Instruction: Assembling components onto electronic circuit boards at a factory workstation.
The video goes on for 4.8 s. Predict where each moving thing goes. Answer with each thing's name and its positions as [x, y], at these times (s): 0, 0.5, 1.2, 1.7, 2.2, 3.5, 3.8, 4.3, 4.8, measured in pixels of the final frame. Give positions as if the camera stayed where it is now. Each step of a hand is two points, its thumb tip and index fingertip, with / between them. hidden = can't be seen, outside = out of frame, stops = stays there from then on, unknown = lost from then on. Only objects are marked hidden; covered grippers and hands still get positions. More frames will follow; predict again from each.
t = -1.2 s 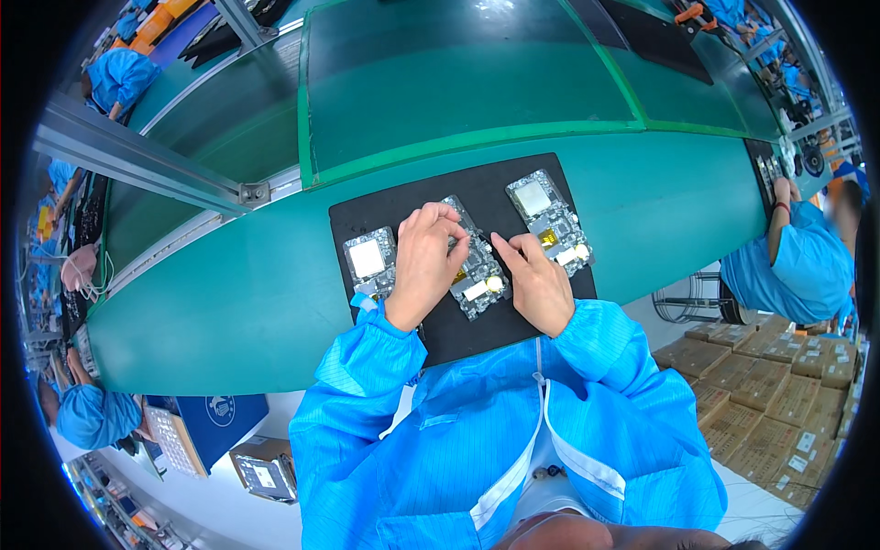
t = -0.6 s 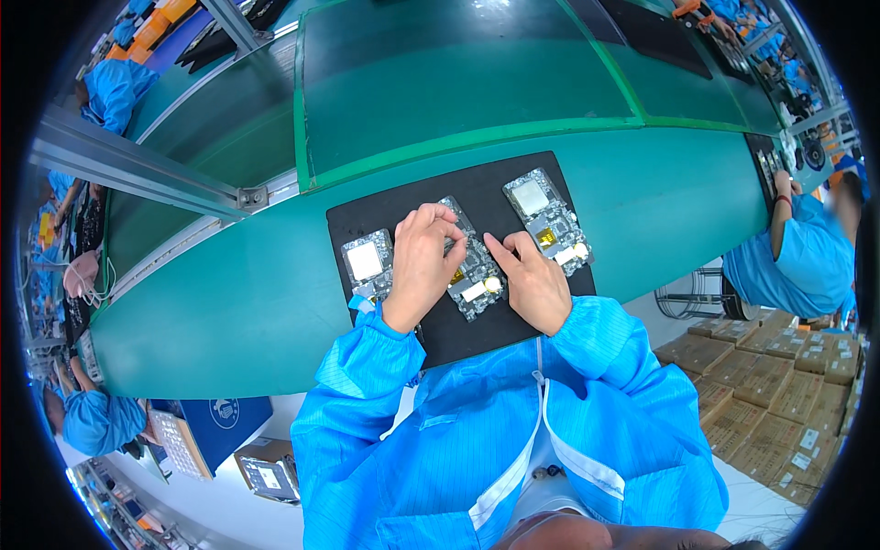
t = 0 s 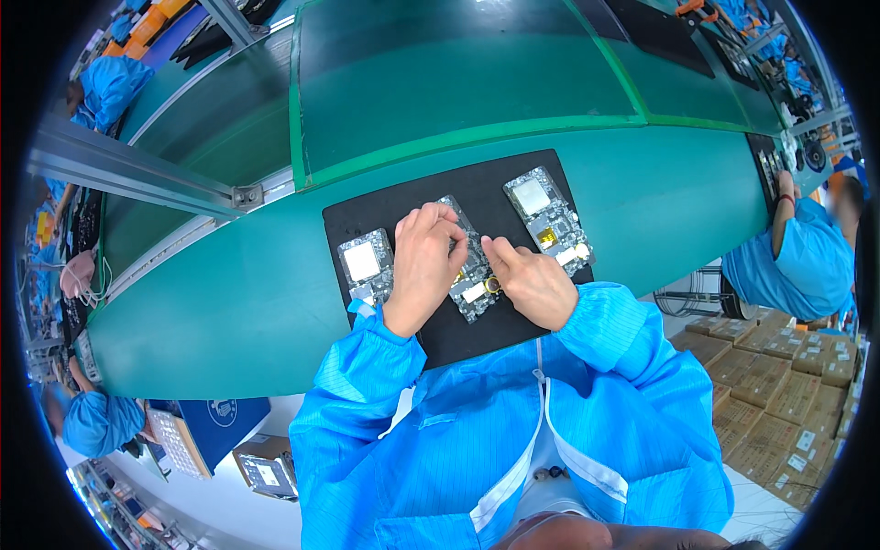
circuit board with silver shield and yellow tape: [465, 260] [460, 251] [482, 232] stops
left hand: [459, 243]/[456, 238] [382, 271]/[375, 262] [395, 267]/[390, 263] [394, 258]/[390, 254] stops
right hand: [505, 273]/[489, 237] [476, 315]/[436, 289] [464, 358]/[429, 343] [470, 293]/[436, 264] [403, 252]/[400, 242] [450, 270]/[415, 240] [448, 271]/[415, 241] [444, 267]/[415, 241] [449, 275]/[414, 247]

